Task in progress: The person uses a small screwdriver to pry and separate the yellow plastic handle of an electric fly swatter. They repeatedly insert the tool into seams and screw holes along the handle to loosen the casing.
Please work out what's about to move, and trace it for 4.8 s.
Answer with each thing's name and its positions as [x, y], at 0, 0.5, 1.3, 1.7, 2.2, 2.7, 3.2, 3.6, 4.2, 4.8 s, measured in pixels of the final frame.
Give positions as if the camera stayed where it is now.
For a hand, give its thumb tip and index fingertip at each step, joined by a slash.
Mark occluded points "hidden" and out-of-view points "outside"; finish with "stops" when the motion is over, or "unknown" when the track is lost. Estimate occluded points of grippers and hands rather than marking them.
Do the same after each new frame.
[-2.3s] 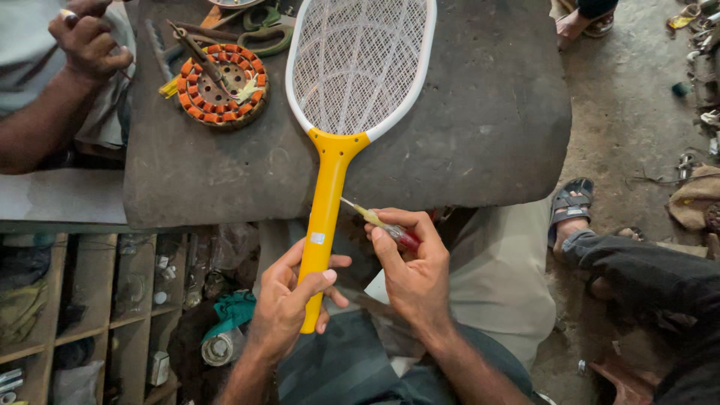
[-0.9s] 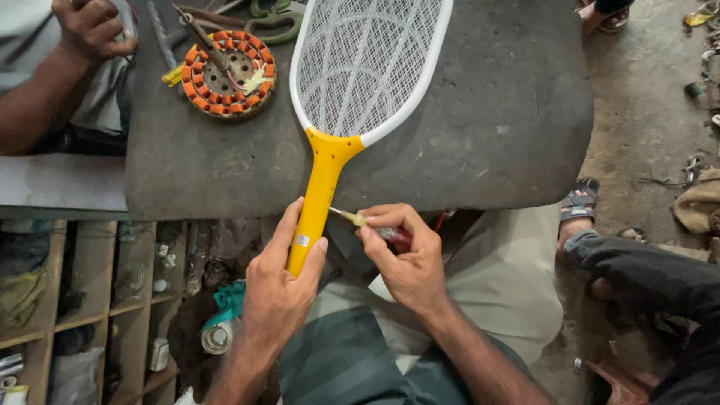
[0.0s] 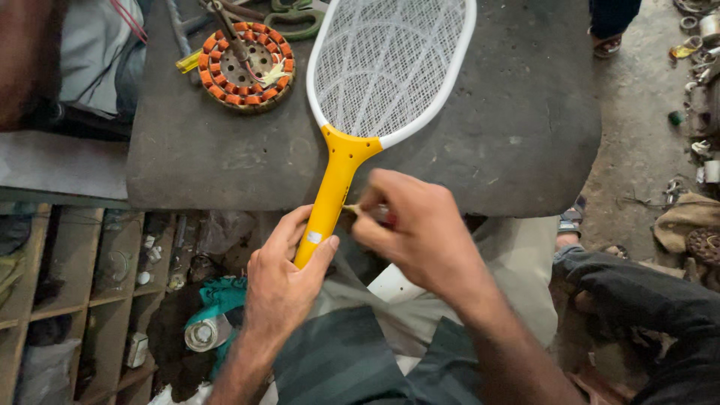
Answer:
yellow and white electric fly swatter: [351, 144] [354, 137] [372, 126] [409, 126] [418, 116] [399, 129] [381, 141] [368, 145] [362, 153] [348, 91]
small screwdriver with red and clear handle: [369, 213] [383, 239] [375, 308] [510, 286] [569, 353] [401, 373] [394, 339] [468, 253] [518, 47] [471, 81]
left hand: [332, 240]/[312, 207] [336, 236]/[318, 203] [347, 217]/[345, 182] [380, 231]/[402, 201] [416, 185]/[447, 200] [393, 211]/[411, 191] [385, 236]/[397, 215] [366, 241]/[383, 220] [346, 207]/[389, 215] [344, 154]/[379, 159]
right hand: [362, 220]/[377, 210] [375, 245]/[380, 239] [370, 311]/[376, 301] [507, 304]/[523, 289] [576, 383]/[559, 322] [386, 372]/[382, 344] [395, 359]/[406, 333] [450, 272]/[466, 260] [497, 53]/[524, 49] [461, 80]/[446, 72]

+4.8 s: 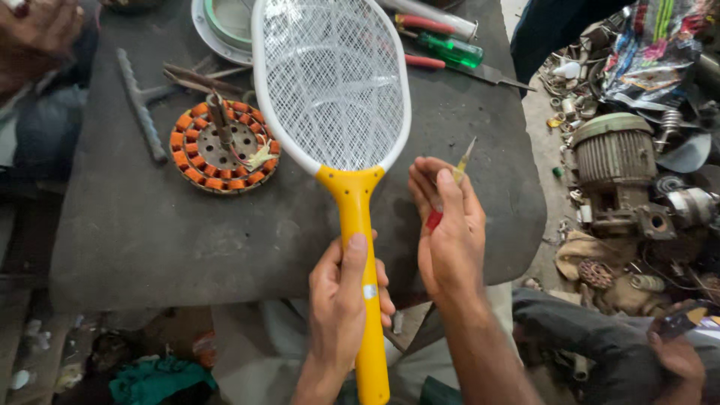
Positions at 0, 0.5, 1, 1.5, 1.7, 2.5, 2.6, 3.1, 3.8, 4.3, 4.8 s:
yellow and white electric fly swatter: [350, 180] [354, 141] [396, 131] [394, 139] [394, 137] [397, 134] [391, 130] [377, 122] [340, 150] [274, 175] [293, 171]
small screwdriver with red and clear handle: [457, 178] [457, 134] [481, 144] [489, 155] [487, 154] [491, 155] [492, 155] [487, 154] [477, 149] [361, 156] [400, 148]
left hand: [355, 241]/[377, 239] [372, 205]/[366, 203] [403, 195]/[375, 178] [403, 199]/[374, 183] [401, 199]/[372, 182] [398, 193]/[373, 178] [396, 189]/[371, 177] [377, 200]/[377, 189] [323, 214]/[357, 205] [265, 240]/[304, 224] [278, 239]/[315, 225]
right hand: [450, 177]/[433, 167] [448, 132]/[438, 118] [473, 139]/[463, 124] [483, 149]/[472, 133] [482, 150]/[469, 135] [485, 149]/[472, 134] [484, 149]/[472, 134] [480, 149]/[467, 135] [466, 144]/[457, 132] [352, 160]/[362, 159] [387, 159]/[394, 150]

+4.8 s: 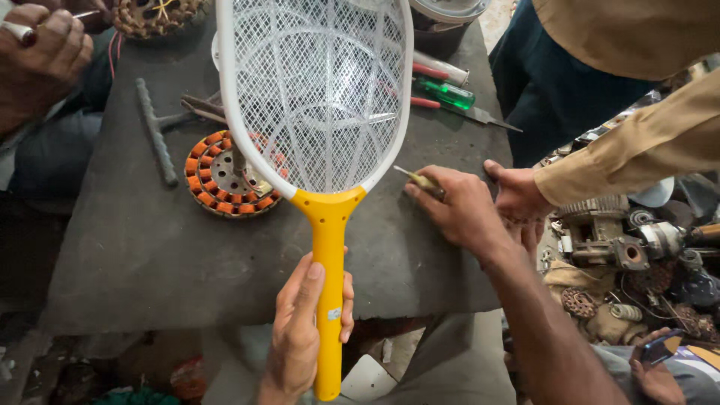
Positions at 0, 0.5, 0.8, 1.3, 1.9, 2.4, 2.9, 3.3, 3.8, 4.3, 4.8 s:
yellow and white electric fly swatter: [328, 202] [325, 201] [325, 201] [326, 200] [326, 201] [355, 218] [387, 262] [402, 258] stops
small screwdriver with red and clear handle: [423, 181] [414, 183] [419, 180] [428, 167] [433, 152] [458, 256] [445, 334] [455, 318] [461, 307] [455, 305] [445, 312]
left hand: [315, 269]/[345, 254] [312, 267]/[341, 252] [311, 265]/[340, 250] [313, 264]/[341, 250] [309, 265]/[341, 250] [347, 282]/[364, 275] [398, 327]/[387, 315] [418, 320]/[399, 308] [420, 318]/[404, 308] [418, 317]/[405, 308] [416, 315]/[403, 302]
right hand: [411, 191]/[416, 182] [407, 194]/[414, 182] [416, 194]/[420, 178] [414, 174]/[419, 162] [424, 155]/[427, 146] [457, 264]/[465, 247] [449, 342]/[457, 322] [460, 329]/[467, 306] [467, 323]/[477, 302] [463, 325]/[472, 301] [444, 329]/[455, 303]

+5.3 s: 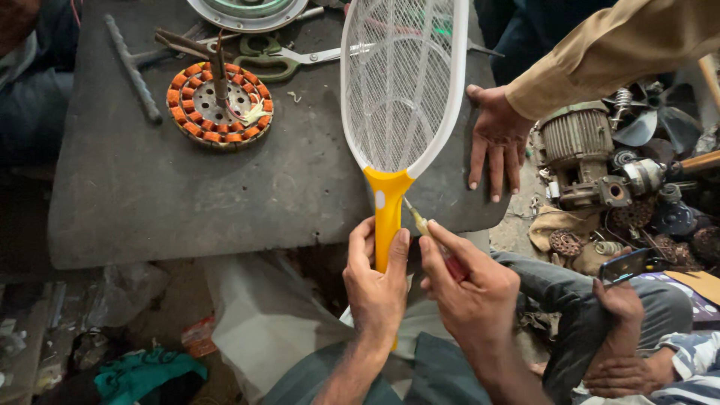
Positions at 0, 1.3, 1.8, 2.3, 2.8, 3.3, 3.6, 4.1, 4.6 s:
yellow and white electric fly swatter: [388, 180] [385, 182] [386, 182] [386, 184] [386, 186] [397, 154] [399, 140] [383, 146] [380, 161]
small screwdriver with red and clear handle: [429, 233] [432, 238] [430, 227] [417, 229] [409, 229] [485, 236] [466, 274] [448, 290] [447, 294]
left hand: [404, 232]/[380, 221] [399, 234]/[379, 219] [402, 233]/[379, 220] [398, 233]/[377, 218] [402, 234]/[379, 221] [387, 214]/[393, 203] [388, 211]/[401, 203] [408, 235]/[413, 210] [405, 268]/[411, 218]
right hand: [424, 248]/[430, 224] [429, 246]/[428, 227] [429, 232]/[431, 213] [421, 237]/[423, 218] [419, 240]/[418, 221] [504, 244]/[481, 219] [447, 285]/[444, 286] [422, 306]/[422, 280] [418, 314]/[423, 279]

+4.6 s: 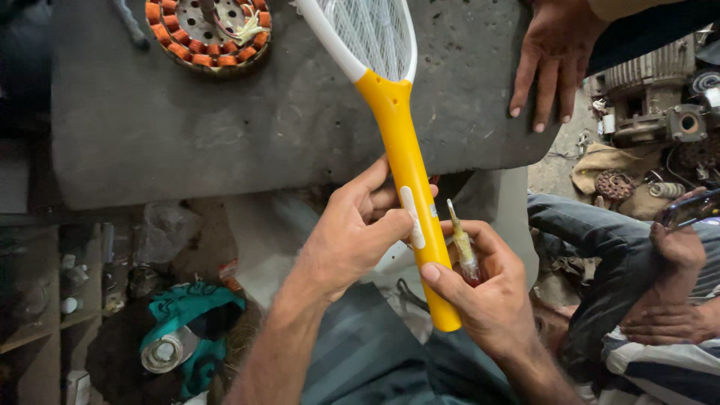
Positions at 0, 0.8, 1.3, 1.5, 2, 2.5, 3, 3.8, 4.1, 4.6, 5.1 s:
yellow and white electric fly swatter: [385, 89] [421, 73] [401, 82] [396, 86] [380, 89] [390, 61] outside outside outside [506, 14] [495, 21]
small screwdriver with red and clear handle: [464, 247] [465, 248] [443, 248] [442, 249] [441, 242] [503, 284] [613, 264] [579, 189] [567, 177] [596, 174] [576, 172]
left hand: [412, 219]/[422, 159] [437, 240]/[411, 157] [429, 231]/[412, 201] [421, 229]/[409, 205] [407, 227]/[390, 189] [419, 203]/[405, 145] [491, 158]/[457, 64] [430, 207]/[502, 110] [466, 239]/[509, 182] [516, 262]/[508, 163] [500, 260]/[498, 159]
right hand: [428, 269]/[437, 231] [433, 276]/[438, 227] [418, 267]/[425, 223] [409, 268]/[422, 221] [408, 266]/[426, 220] [476, 308]/[485, 255] [570, 295]/[597, 207] [551, 191]/[502, 189] [530, 180]/[506, 162] [545, 170]/[507, 153] [532, 174]/[495, 155]

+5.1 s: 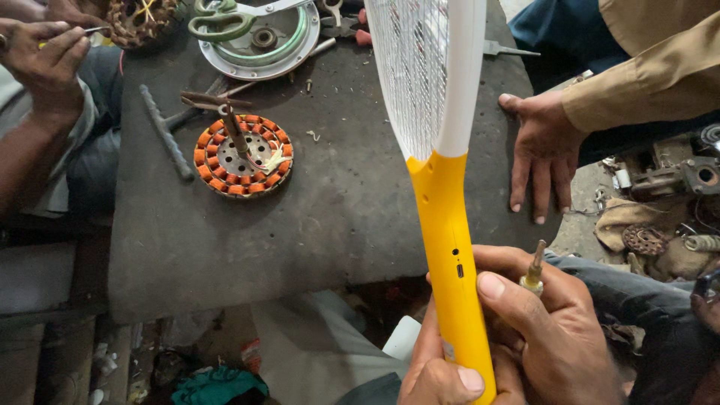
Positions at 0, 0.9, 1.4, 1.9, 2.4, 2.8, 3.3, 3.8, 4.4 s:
yellow and white electric fly swatter: [438, 169] [399, 159] [375, 193] [369, 198] [372, 206] [381, 211] [389, 254] [384, 239] [388, 240]
small screwdriver with red and clear handle: [532, 280] [475, 281] [458, 280] [441, 261] [434, 253] [446, 250] [452, 288] [450, 292] [473, 264]
left hand: [461, 383]/[465, 269] [428, 328]/[440, 272] [406, 296]/[400, 274] [406, 298]/[404, 288] [405, 303]/[402, 285] [413, 303]/[397, 298] [411, 319]/[380, 310] [415, 261]/[406, 237] [417, 261]/[408, 243]
right hand: [494, 284]/[463, 264] [505, 269]/[478, 249] [444, 283]/[444, 264] [422, 265]/[424, 244] [421, 261]/[417, 241] [428, 261]/[425, 244] [436, 297]/[430, 276] [435, 300]/[427, 285] [461, 275]/[458, 257]

